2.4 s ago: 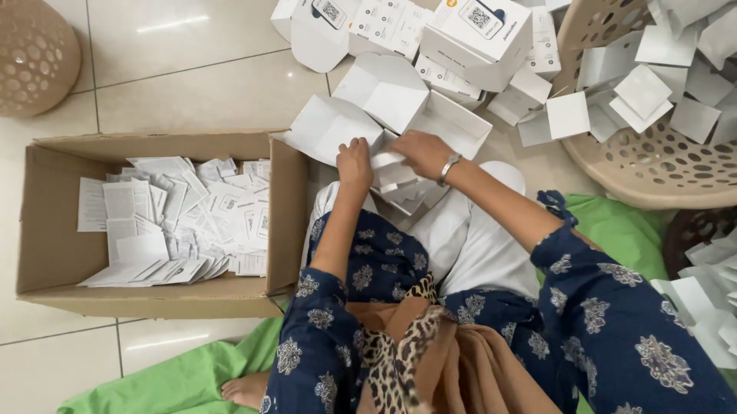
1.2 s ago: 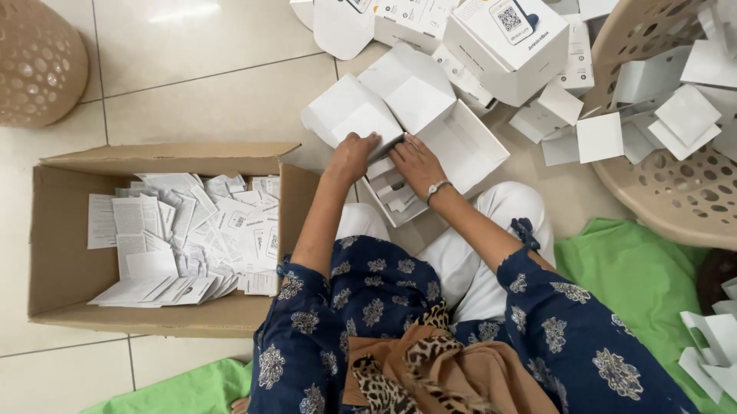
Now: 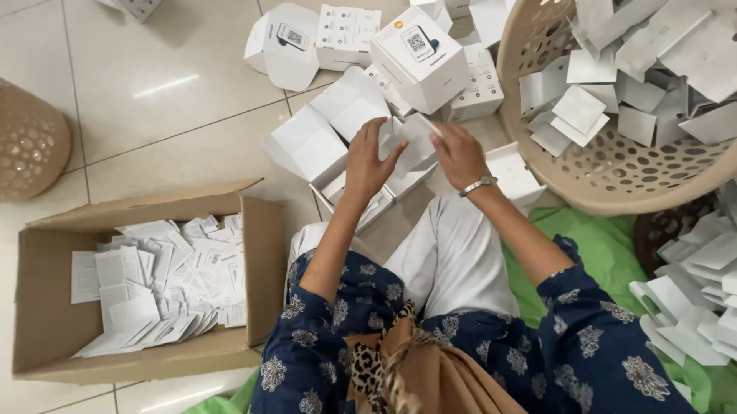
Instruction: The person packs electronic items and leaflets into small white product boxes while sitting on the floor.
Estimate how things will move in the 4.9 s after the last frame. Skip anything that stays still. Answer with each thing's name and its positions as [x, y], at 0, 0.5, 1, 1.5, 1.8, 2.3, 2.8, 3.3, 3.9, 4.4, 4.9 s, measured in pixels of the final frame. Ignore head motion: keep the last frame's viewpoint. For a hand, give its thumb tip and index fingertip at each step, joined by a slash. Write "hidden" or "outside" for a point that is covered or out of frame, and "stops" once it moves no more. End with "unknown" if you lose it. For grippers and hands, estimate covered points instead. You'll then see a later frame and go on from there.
empty open white product box: [397, 147] [410, 151] [400, 105] [419, 110] [426, 131] [440, 139] stops
white folded cardboard insert with hole: [412, 144] [374, 178] [390, 157] [388, 183] [399, 194] [393, 214] [381, 200] [373, 206] [383, 202] [379, 205] [369, 191]
left hand: [402, 140]/[383, 118] [362, 170]/[357, 178] [377, 154]/[378, 159] [373, 189]/[375, 186] [384, 205]/[383, 201] [381, 205]/[374, 202] [366, 181]/[360, 179] [359, 176]/[352, 176] [359, 172]/[357, 173] [360, 181]/[358, 180] [344, 176]/[322, 173]
right hand: [432, 135]/[432, 123] [435, 188]/[432, 155] [408, 141]/[422, 112] [418, 151]/[435, 130] [429, 162]/[454, 155] [376, 194]/[389, 173] [396, 185]/[386, 158] [390, 184]/[385, 174] [397, 179]/[391, 172] [390, 186]/[384, 175] [385, 208]/[378, 165]

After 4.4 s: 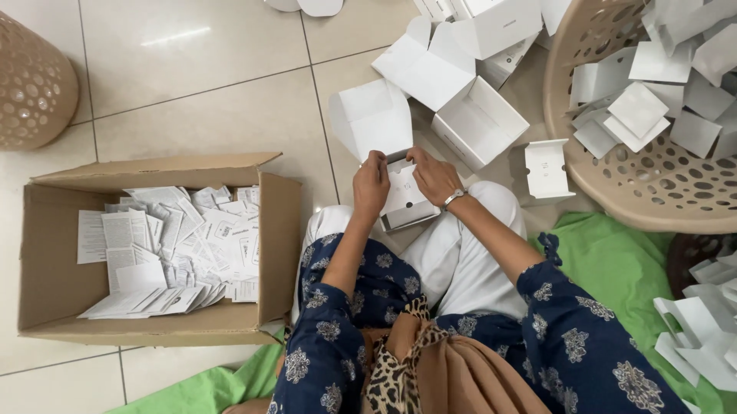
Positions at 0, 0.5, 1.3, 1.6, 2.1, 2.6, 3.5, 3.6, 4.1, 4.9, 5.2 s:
white product box with QR code lid: [402, 193] [402, 193] [390, 186] [402, 196] [404, 205] [404, 197] [410, 204] [411, 202] [406, 186] [403, 101] hidden
white product box with QR code lid: [313, 6] [313, 6] [313, 6] [313, 6] [313, 6] [313, 6] [313, 6] [313, 6] [313, 6] [313, 6] outside
white folded cardboard insert with hole: [403, 190] [392, 173] [390, 186] [401, 196] [401, 196] [401, 196] hidden hidden hidden hidden hidden
left hand: [384, 161]/[381, 159] [366, 154]/[342, 148] [371, 165]/[359, 142] [393, 191]/[373, 160] [382, 233]/[374, 170] [382, 227]/[376, 177] [375, 220]/[400, 175] [365, 212]/[395, 170] [378, 192]/[388, 168] [371, 161]/[380, 154] [378, 155]/[387, 149]
right hand: [417, 169]/[411, 157] [407, 193]/[406, 145] [415, 200]/[405, 176] [458, 159]/[447, 156] [452, 163]/[438, 164] [450, 163]/[437, 163] [464, 141]/[437, 160] [450, 144]/[433, 151] [411, 170]/[422, 149] [398, 54]/[404, 66] [292, 2]/outside

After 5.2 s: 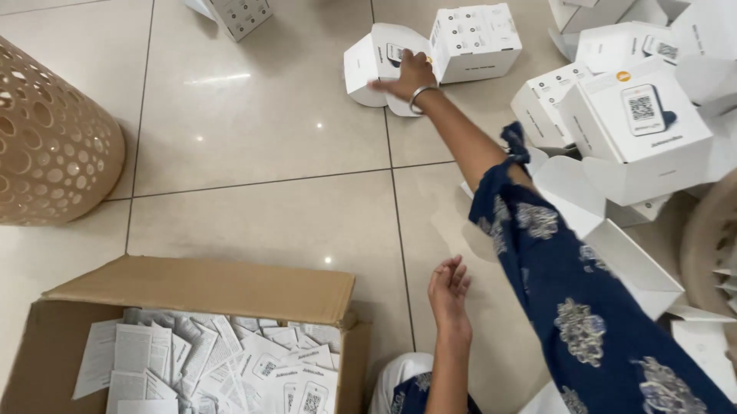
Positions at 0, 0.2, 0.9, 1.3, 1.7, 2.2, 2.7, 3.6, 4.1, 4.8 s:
white product box with QR code lid: [461, 48] [455, 43] [439, 270] outside [511, 398] outside stops
bunch of QR code leaflets: hidden hidden hidden hidden hidden hidden [289, 357] [245, 361] [253, 350] [262, 360]
left hand: [444, 266]/[453, 259] [447, 265]/[455, 255] [405, 301]/[384, 287] [500, 382]/[493, 356] [494, 399]/[478, 389] [321, 372]/[307, 341] [299, 362]/[271, 345] [220, 362]/[220, 351] [195, 368]/[194, 356] [242, 345]/[235, 336]
right hand: [371, 91]/[409, 50] [378, 115]/[402, 69] [448, 260]/[447, 242] [637, 264]/[608, 251] [595, 300]/[616, 280] [445, 406]/[436, 403] [309, 369]/[303, 359] [262, 381]/[285, 355] [281, 370]/[285, 361] [279, 376]/[289, 354]

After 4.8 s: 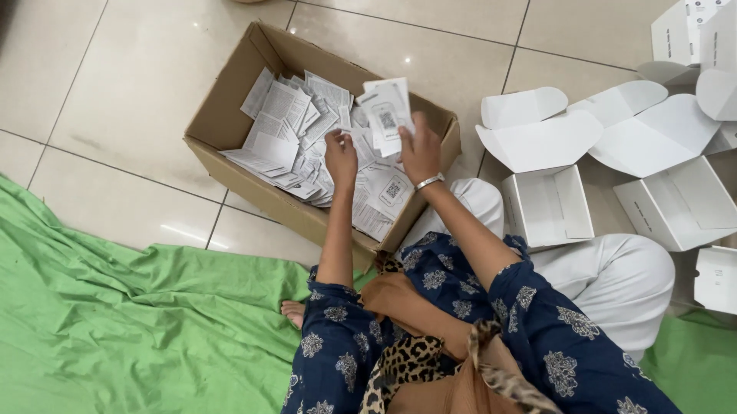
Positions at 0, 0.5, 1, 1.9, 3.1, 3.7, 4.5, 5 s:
white product box with QR code lid: [548, 198] [548, 198] [548, 198] [548, 198] [567, 195] [548, 197] stops
white folded cardboard insert with hole: [717, 278] [717, 278] [717, 278] [717, 278] outside [574, 195] [696, 255] [725, 284]
bunch of QR code leaflets: [387, 115] [412, 107] [406, 106] [525, 197] [557, 205] [546, 206] [531, 207] [531, 207]
left hand: [353, 136]/[347, 130] [396, 172]/[390, 147] [366, 128]/[355, 120] [483, 164]/[475, 159] [564, 203]/[576, 178] [560, 199]/[561, 168] [679, 245]/[690, 221] outside
right hand: [396, 128]/[404, 121] [423, 125]/[424, 122] [419, 121]/[421, 120] [547, 204]/[550, 202] [700, 262]/outside [607, 184]/[605, 180] [731, 275]/outside outside

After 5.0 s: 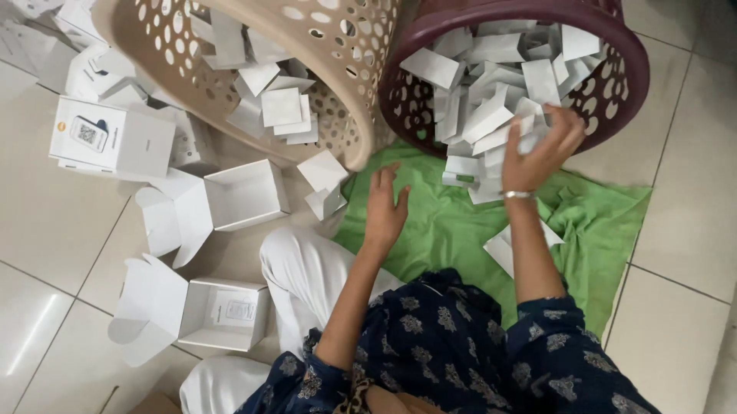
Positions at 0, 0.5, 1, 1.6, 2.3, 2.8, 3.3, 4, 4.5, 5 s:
white product box with QR code lid: [213, 314] [213, 314] [213, 314] [213, 314] [213, 314] [219, 304] [227, 296] [220, 297] stops
white folded cardboard insert with hole: [324, 182] [324, 182] [324, 182] [324, 182] [324, 182] [324, 182] [324, 182] [320, 181] [231, 213] [191, 304]
white slotted cardboard insert: hidden [492, 126] [404, 184] [223, 268] [163, 341] [182, 331] [193, 318] [178, 343] stops
bunch of white cardboard inserts: [501, 127] [461, 165] [399, 184] stops
left hand: [407, 188]/[397, 163] [416, 190]/[382, 165] [402, 196]/[391, 196] [222, 246]/[235, 233] [210, 282]/[191, 280] [219, 295]/[198, 288] [209, 295]/[197, 285] [281, 194]/[268, 186] [237, 207]/[227, 208] [178, 294]/[179, 285]
right hand: [513, 116]/[544, 107] [474, 148]/[504, 113] [405, 185]/[418, 166] [321, 224]/[323, 194] [234, 284]/[225, 288] [247, 287]/[244, 292] [259, 287]/[261, 287] [319, 160]/[329, 143] [249, 243]/[237, 235] [210, 260]/[194, 251]

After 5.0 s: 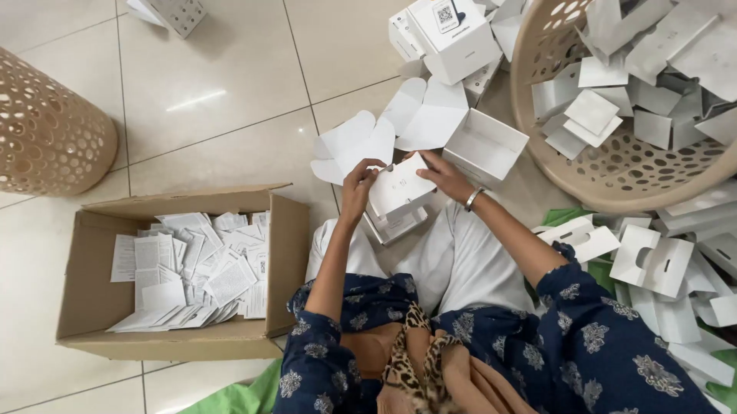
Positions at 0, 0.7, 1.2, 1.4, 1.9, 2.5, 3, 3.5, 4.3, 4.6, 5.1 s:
white product box with QR code lid: [389, 212] [389, 212] [389, 212] [389, 212] [386, 201] [399, 196] [400, 201] [403, 199] [397, 205] [386, 205] [383, 191]
white folded cardboard insert with hole: [401, 187] [388, 198] [377, 196] [377, 193] [381, 199] [400, 207] [400, 207] [400, 207] hidden hidden hidden
left hand: [377, 172]/[382, 167] [368, 194]/[374, 184] [334, 181]/[321, 188] [311, 194]/[336, 188] [341, 158]/[343, 156] [358, 168]/[384, 169] [360, 169]/[381, 168] [367, 166]/[386, 165] [382, 179]/[369, 176] [377, 184]/[350, 174] [361, 177]/[349, 176]
right hand: [418, 171]/[410, 155] [402, 189]/[395, 171] [397, 218]/[388, 178] [401, 207]/[386, 186] [416, 215]/[393, 194] [420, 187]/[422, 171] [425, 191]/[428, 184] [428, 188]/[431, 176] [431, 161]/[417, 165] [395, 199]/[401, 179] [396, 192]/[396, 159]

